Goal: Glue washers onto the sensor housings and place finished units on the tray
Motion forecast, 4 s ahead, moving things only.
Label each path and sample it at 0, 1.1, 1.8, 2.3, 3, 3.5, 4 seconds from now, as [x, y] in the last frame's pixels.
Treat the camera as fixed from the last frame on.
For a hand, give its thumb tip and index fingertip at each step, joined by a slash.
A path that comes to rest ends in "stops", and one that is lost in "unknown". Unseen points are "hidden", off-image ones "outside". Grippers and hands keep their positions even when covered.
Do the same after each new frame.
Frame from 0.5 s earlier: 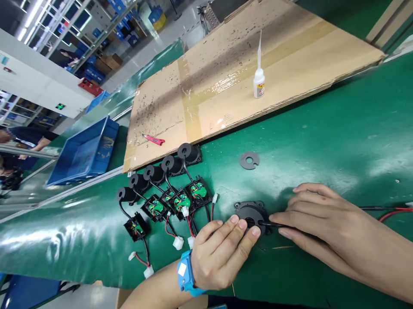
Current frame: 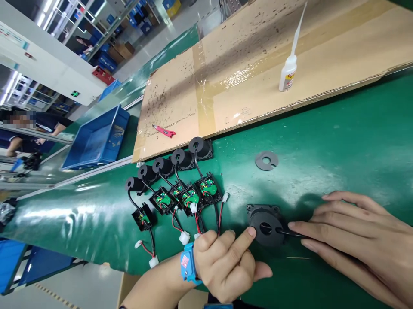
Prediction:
left hand: [267, 273]/[244, 258] [275, 252]/[272, 221] [270, 244]/[273, 234] [268, 240]/[267, 234] [269, 240]/[268, 239] [265, 237]/[266, 245] [271, 244]/[277, 247]
right hand: [311, 241]/[287, 228] [307, 239]/[293, 229] [311, 240]/[295, 229] [315, 233]/[298, 231] [319, 229]/[301, 234] [335, 227]/[319, 221] outside

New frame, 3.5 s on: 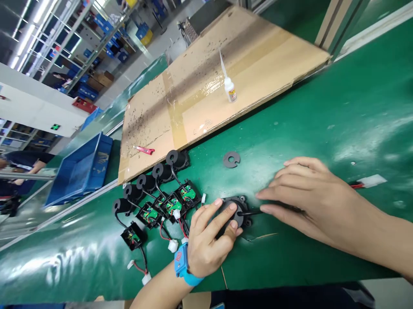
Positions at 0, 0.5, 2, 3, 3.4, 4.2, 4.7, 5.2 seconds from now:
black sensor housing with washer and wired box: [234, 215] [229, 220] [193, 283] [201, 280] outside outside [198, 305] [201, 306]
left hand: [231, 226]/[232, 232] [231, 229]/[237, 231] [179, 280]/[199, 259] [177, 273]/[191, 263] [178, 284]/[192, 285] [175, 300]/[194, 280] outside/[190, 279] outside/[193, 282]
right hand: [264, 202]/[260, 201] [325, 134]/[318, 128] [218, 268]/[208, 264] [226, 298]/outside outside/[224, 305] outside [211, 308]/outside outside/[225, 305]

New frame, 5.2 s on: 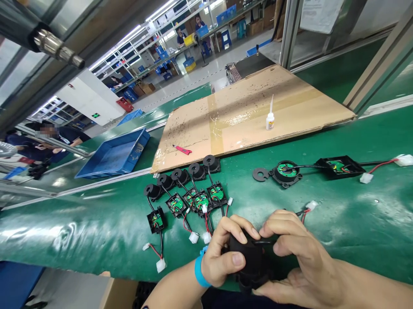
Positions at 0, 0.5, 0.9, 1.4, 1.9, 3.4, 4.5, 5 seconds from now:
black sensor housing with washer and wired box: [250, 259] [249, 254] [248, 254] [249, 253] [251, 260] [254, 233] [260, 234] [258, 231]
open black sensor housing with wired box: [286, 173] [286, 173] [286, 173] [286, 173] [286, 173] [286, 173] [268, 189] [266, 190]
left hand: [243, 264]/[240, 246] [250, 260]/[246, 240] [257, 275]/[236, 232] [255, 270]/[237, 231] outside/[247, 242] [274, 258]/[262, 235] [263, 250]/[274, 247] [263, 248]/[273, 245]
right hand: [259, 269]/[275, 256] [265, 250]/[258, 240] [265, 252]/[261, 246] [267, 252]/[259, 244] [267, 261]/[272, 265] [273, 225]/[286, 233] [278, 196]/[276, 178] [269, 184]/[268, 181]

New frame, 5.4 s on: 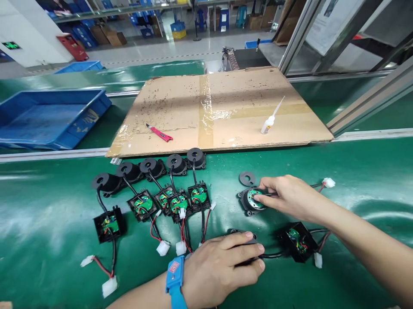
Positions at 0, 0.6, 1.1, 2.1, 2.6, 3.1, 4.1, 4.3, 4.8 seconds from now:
open black sensor housing with wired box: [252, 201] [245, 208] stops
white glue bottle with long nozzle: [268, 124] [268, 124] [271, 121] [285, 176] [274, 194] [268, 194] [265, 194] [265, 194] [261, 193]
left hand: [253, 272]/[261, 265] [259, 272]/[264, 270] [259, 268]/[263, 269] [256, 272]/[262, 274] [258, 274]/[264, 275] stops
right hand: [255, 196]/[264, 199] [269, 194]/[263, 187] [258, 128]/[266, 123] [271, 169]/[280, 175] [253, 196]/[267, 191] [247, 207]/[265, 190] [247, 206]/[263, 191] [247, 206]/[263, 192] [244, 205]/[259, 190]

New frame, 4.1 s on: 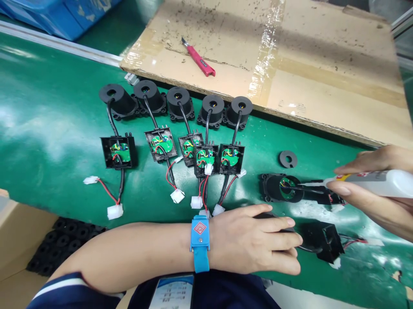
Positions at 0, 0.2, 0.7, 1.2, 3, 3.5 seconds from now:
white glue bottle with long nozzle: [374, 183] [375, 182] [376, 178] [391, 185] [365, 198] hidden
right hand: [327, 188]/[345, 177] [326, 189]/[344, 178] [326, 186]/[343, 175] [361, 187]/[358, 179] [336, 202]/[345, 192] unknown

